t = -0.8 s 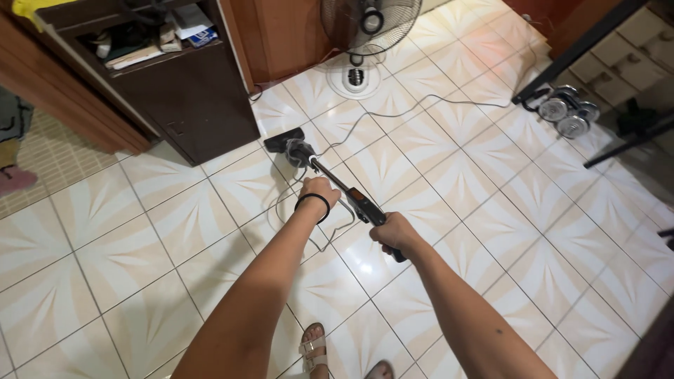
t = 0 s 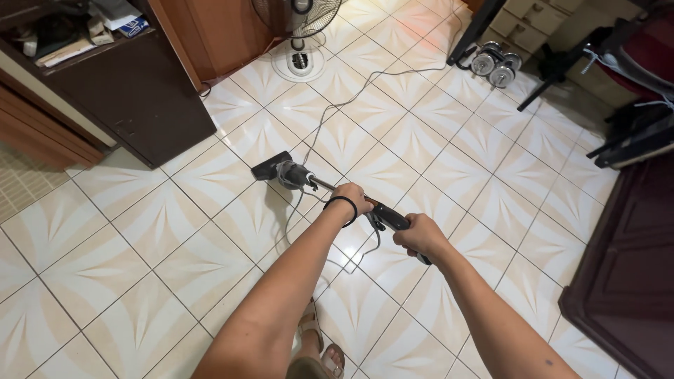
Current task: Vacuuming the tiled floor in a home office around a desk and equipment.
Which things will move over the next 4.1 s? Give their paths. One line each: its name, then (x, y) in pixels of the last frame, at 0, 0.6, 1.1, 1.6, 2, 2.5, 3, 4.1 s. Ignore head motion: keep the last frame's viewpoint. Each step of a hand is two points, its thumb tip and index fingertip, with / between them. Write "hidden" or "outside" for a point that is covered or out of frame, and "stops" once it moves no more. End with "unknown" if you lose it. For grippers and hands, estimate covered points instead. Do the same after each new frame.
black and gray stick vacuum: (320, 184) (293, 165) (259, 130) (262, 137) (272, 140) (333, 196) (371, 248) (348, 298)
gray power cord: (342, 195) (285, 168) (252, 142) (261, 147) (262, 149) (325, 184) (357, 223) (337, 255)
left hand: (371, 209)/(361, 205) (298, 181)/(293, 162) (254, 157)/(259, 147) (268, 157)/(271, 151) (267, 163)/(266, 156) (328, 198)/(328, 188) (360, 237)/(360, 227) (340, 275)/(342, 261)
right hand: (398, 239)/(401, 236) (337, 220)/(343, 218) (295, 185)/(303, 184) (306, 204)/(315, 203) (301, 194)/(310, 194) (370, 262)/(378, 262) (426, 336)/(432, 334) outside

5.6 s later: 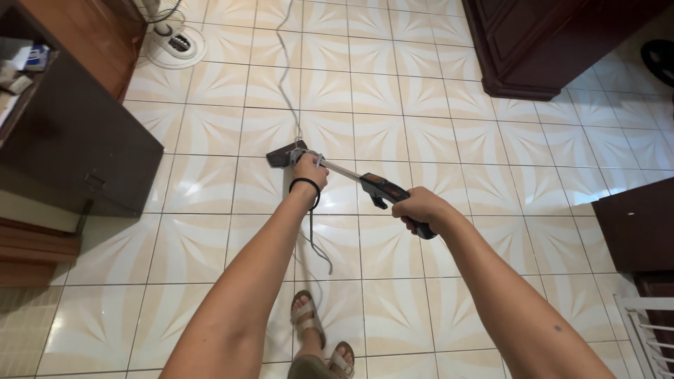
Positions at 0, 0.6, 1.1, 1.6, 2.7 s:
black and gray stick vacuum: (339, 169) (252, 161) (199, 155) (200, 133) (159, 201)
gray power cord: (313, 159) (228, 172) (211, 159) (197, 158) (171, 190)
left hand: (324, 169)/(320, 161) (232, 181)/(232, 174) (218, 172)/(211, 160) (197, 167)/(200, 159) (175, 198)/(182, 202)
right hand: (395, 214)/(400, 212) (279, 217)/(285, 218) (210, 221)/(219, 222) (209, 190)/(215, 192) (179, 262)/(188, 263)

